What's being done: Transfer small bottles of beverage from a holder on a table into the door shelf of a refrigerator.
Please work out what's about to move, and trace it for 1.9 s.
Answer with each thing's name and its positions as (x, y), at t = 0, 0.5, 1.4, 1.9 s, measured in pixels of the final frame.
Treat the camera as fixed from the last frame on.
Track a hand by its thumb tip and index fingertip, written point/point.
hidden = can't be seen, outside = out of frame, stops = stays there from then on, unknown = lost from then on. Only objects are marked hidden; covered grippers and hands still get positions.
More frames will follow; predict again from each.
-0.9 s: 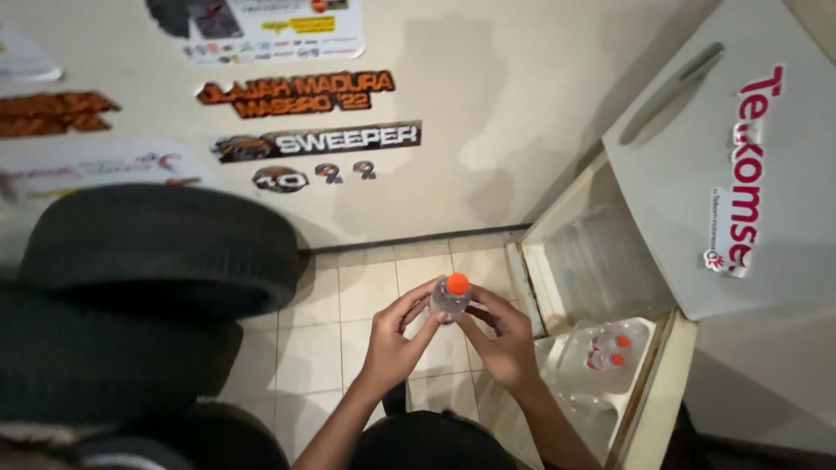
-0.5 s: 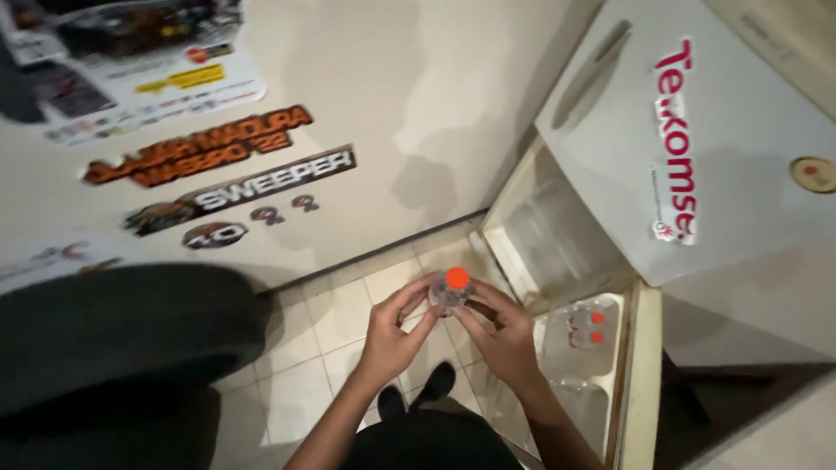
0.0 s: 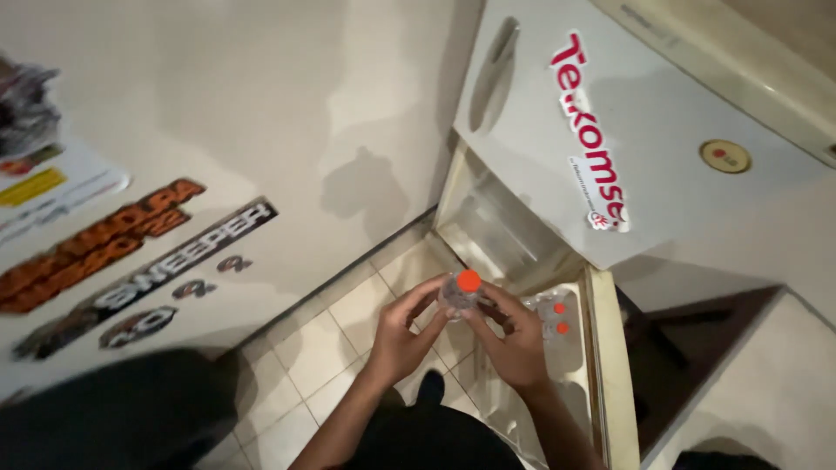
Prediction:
small clear bottle with orange cap: (460, 291) (494, 280) (584, 361) (579, 388)
left hand: (450, 311)/(449, 277) (477, 294)/(486, 259) (560, 363)/(583, 341) (554, 378)/(584, 367)
right hand: (469, 314)/(476, 282) (492, 307)/(510, 279) (567, 380)/(598, 371) (554, 399)/(589, 402)

